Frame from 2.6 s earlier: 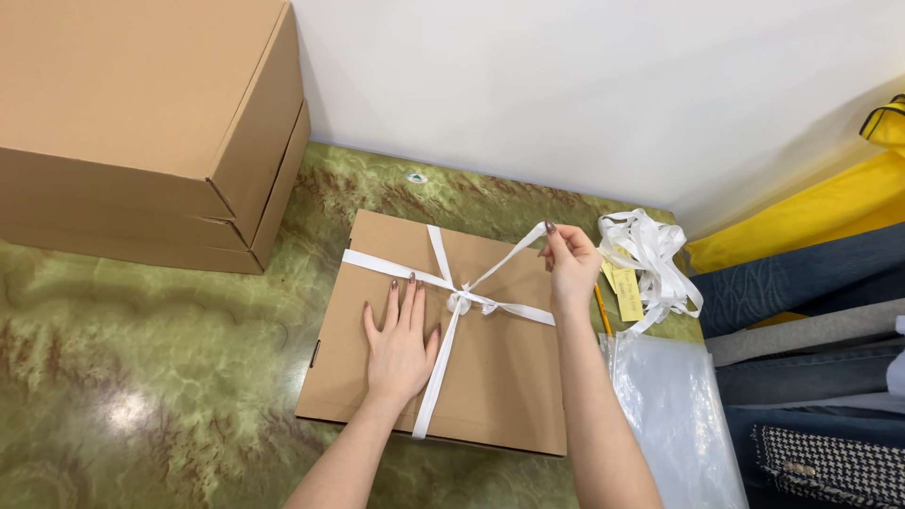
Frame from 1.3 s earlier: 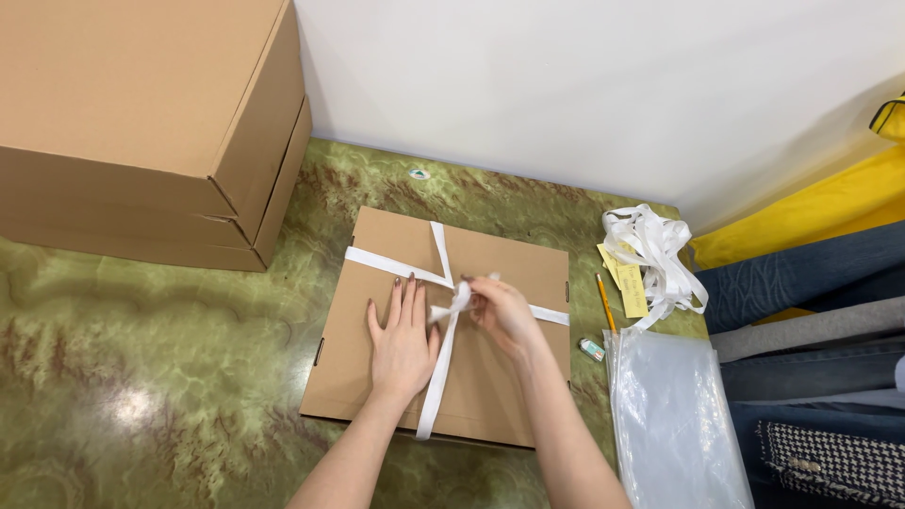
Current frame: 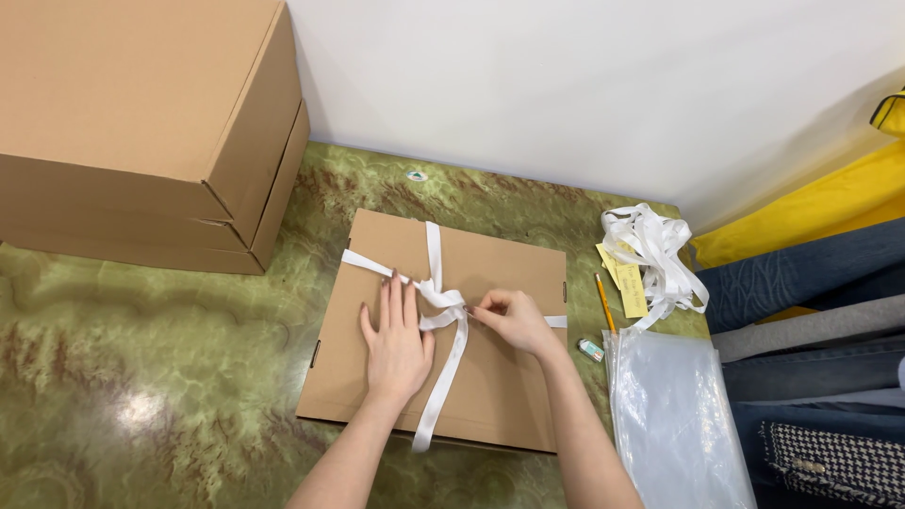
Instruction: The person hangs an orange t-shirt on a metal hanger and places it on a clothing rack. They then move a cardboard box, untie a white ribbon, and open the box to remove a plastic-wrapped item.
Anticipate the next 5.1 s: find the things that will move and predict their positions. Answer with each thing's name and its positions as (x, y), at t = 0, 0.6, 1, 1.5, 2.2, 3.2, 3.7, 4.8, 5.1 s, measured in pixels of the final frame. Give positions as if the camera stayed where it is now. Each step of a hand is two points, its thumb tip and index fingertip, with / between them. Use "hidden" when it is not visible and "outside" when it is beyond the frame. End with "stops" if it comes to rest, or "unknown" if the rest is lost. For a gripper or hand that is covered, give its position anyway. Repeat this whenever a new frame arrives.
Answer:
white ribbon: (452, 304) (442, 301) (442, 298) (449, 298) (447, 295) (432, 247) (433, 180) (480, 216) (481, 242)
left hand: (426, 332)/(411, 285) (418, 330)/(416, 287) (418, 329)/(413, 286) (416, 328)/(412, 287) (414, 337)/(409, 287) (366, 253)/(370, 257) (376, 157)/(378, 183) (454, 211)/(434, 247) (410, 258)/(398, 274)
right hand: (474, 314)/(477, 321) (427, 284)/(439, 283) (436, 257)/(434, 256) (481, 217)/(478, 204) (457, 304)/(466, 310) (501, 257)/(509, 268) (484, 233)/(482, 247) (452, 254)/(445, 224) (561, 217)/(576, 285)

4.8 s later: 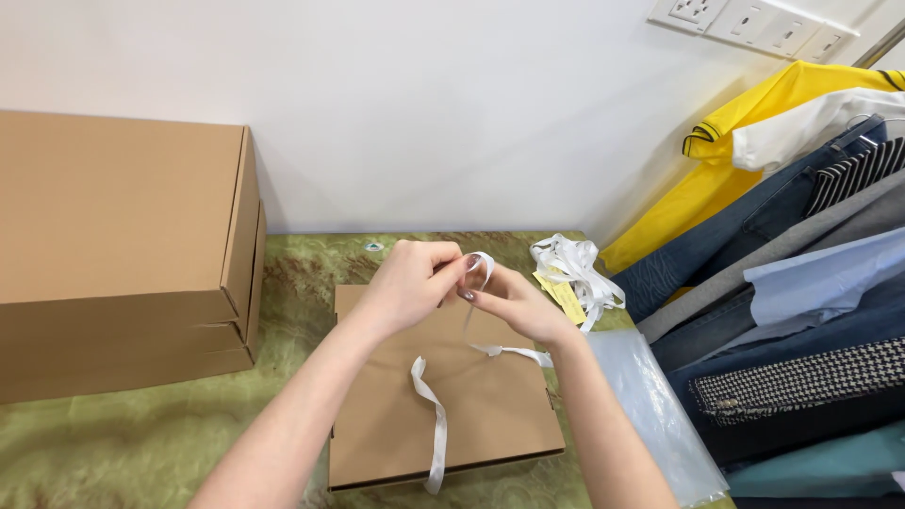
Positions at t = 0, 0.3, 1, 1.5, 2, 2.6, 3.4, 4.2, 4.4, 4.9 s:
white ribbon: (481, 266) (482, 283) (491, 268) (471, 349) (528, 274) (615, 285) (625, 335) (584, 341) (573, 342) (643, 327)
left hand: (468, 265)/(459, 292) (435, 306)/(427, 320) (416, 246)/(417, 269) (493, 288)/(492, 301) (533, 348)/(520, 297) (565, 361)/(550, 342) (525, 327)/(512, 349) (599, 347)/(583, 348) (602, 342)/(593, 320) (556, 386)/(564, 351)
right hand: (464, 296)/(451, 277) (531, 255)/(551, 297) (564, 298)/(561, 309) (469, 314)/(466, 329) (547, 259)/(548, 291) (677, 246)/(664, 283) (762, 331)/(757, 344) (520, 373)/(530, 329) (544, 347)/(550, 329) (641, 299)/(650, 344)

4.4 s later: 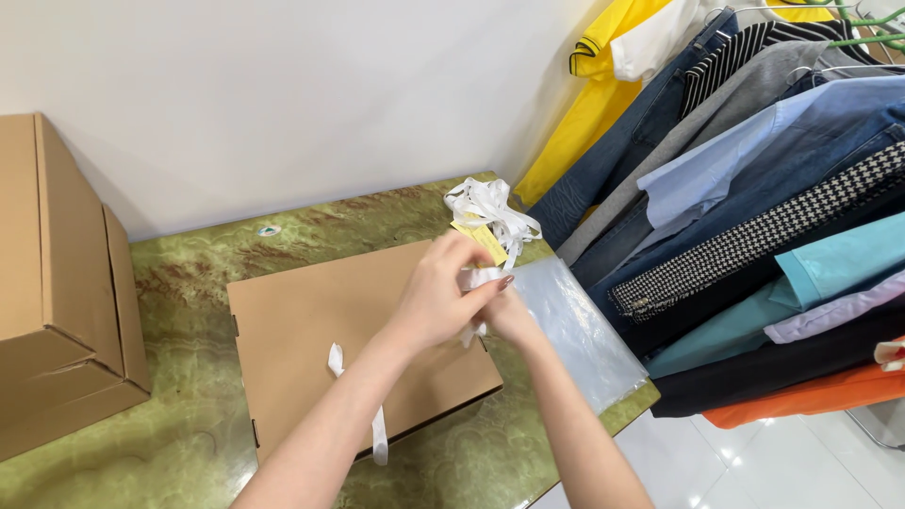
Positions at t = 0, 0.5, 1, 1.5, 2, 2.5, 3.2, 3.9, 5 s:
white ribbon: (481, 290) (542, 261) (626, 257) (557, 292) (561, 280) (616, 252) (639, 266) (546, 253) (538, 301)
left hand: (501, 286)/(488, 267) (480, 334)/(482, 297) (485, 306)/(488, 317) (517, 248)/(516, 268) (564, 236)/(563, 257) (514, 309)/(520, 271) (502, 279)/(504, 301) (528, 256)/(520, 211) (535, 259)/(548, 278)
right hand: (459, 299)/(463, 280) (535, 233)/(550, 276) (639, 213)/(642, 264) (576, 271)/(568, 257) (531, 274)/(536, 260) (557, 234)/(542, 273) (598, 261)/(601, 258) (522, 249)/(524, 273) (488, 331)/(500, 304)

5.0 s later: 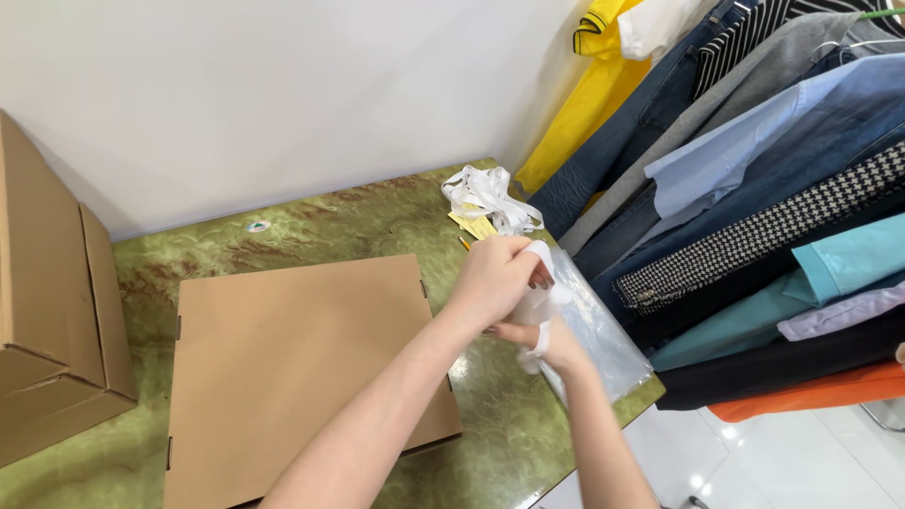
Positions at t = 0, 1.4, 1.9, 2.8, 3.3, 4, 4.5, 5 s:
white ribbon: (537, 300) (461, 385) (470, 392) (496, 326) (572, 207) (493, 186) (493, 190) hidden
flat brown cardboard box: (308, 370) (308, 370) (308, 370) (308, 370) (308, 370) (308, 370) (308, 370) (327, 381)
left hand: (534, 258)/(548, 278) (454, 308)/(501, 349) (493, 392)/(495, 383) (483, 359)/(471, 296) (429, 310)/(404, 277) (411, 316)/(388, 282) (410, 306)/(390, 277) (231, 393)/(178, 390)
right hand: (486, 330)/(498, 300) (482, 360)/(479, 356) (491, 354)/(478, 340) (482, 319)/(479, 325) (551, 205)/(550, 231) (485, 199)/(497, 186) (487, 201)/(504, 184) (456, 364)/(459, 351)

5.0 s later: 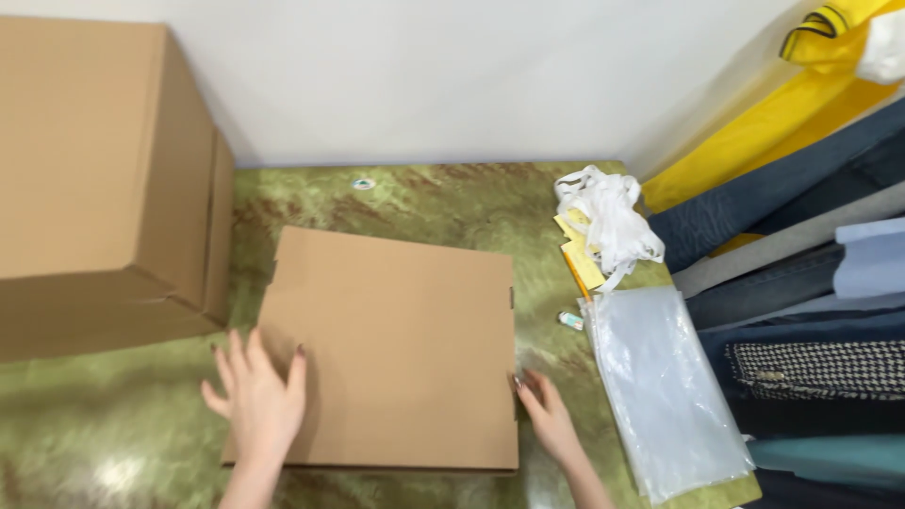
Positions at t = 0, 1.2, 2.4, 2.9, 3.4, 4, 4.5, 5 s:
flat brown cardboard box: (385, 351) (566, 242) (417, 276) (419, 275) (409, 283) (407, 299) (405, 291) (397, 257)
left hand: (299, 353)/(254, 333) (434, 333)/(425, 329) (287, 320)/(268, 296) (299, 368)/(283, 356) (271, 385)/(266, 373) (268, 388)/(253, 383) (212, 363)/(221, 331) (327, 358)/(305, 330)
right hand: (522, 387)/(527, 371) (662, 290)/(715, 241) (517, 317)/(517, 324) (516, 329)/(518, 328) (504, 348)/(509, 341) (496, 360)/(514, 359) (597, 318)/(558, 307) (542, 126)/(607, 64)

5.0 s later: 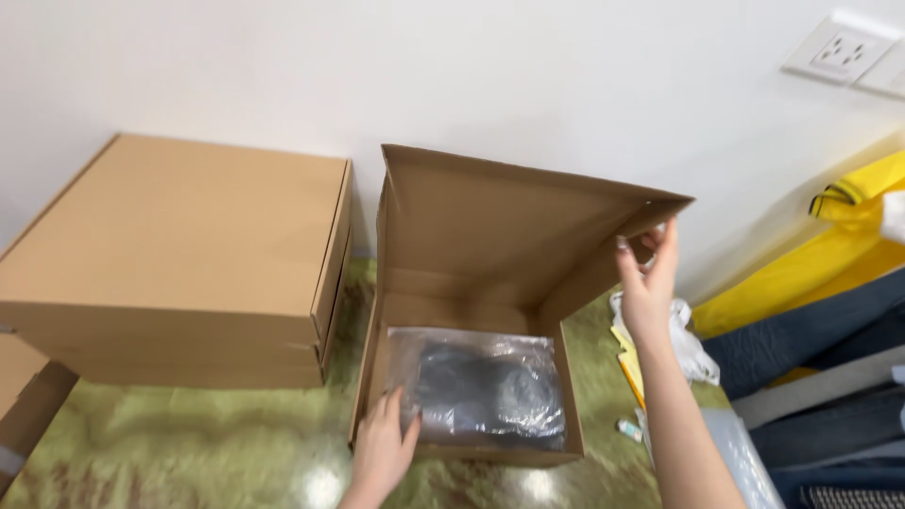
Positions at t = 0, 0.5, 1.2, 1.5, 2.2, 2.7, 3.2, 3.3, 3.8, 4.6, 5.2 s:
flat brown cardboard box: (474, 339) (472, 312) stops
dark item in clear plastic bag: (478, 389) (478, 389) (468, 383) (466, 384) (474, 366) (491, 459) outside outside outside (171, 472) (179, 426)
left hand: (416, 416)/(401, 388) (418, 432)/(399, 398) (428, 377)/(390, 369) (431, 374)/(399, 369) (440, 355)/(416, 349) (440, 442)/(416, 426) outside outside outside (149, 507)/(141, 461) (309, 427)/(317, 403)
right hand: (623, 245)/(670, 210) (564, 229)/(590, 201) (517, 389)/(551, 374) (513, 378)/(550, 373) (535, 363)/(545, 369) (585, 474)/(589, 469) outside outside outside outside/(281, 450) (444, 425)/(442, 395)

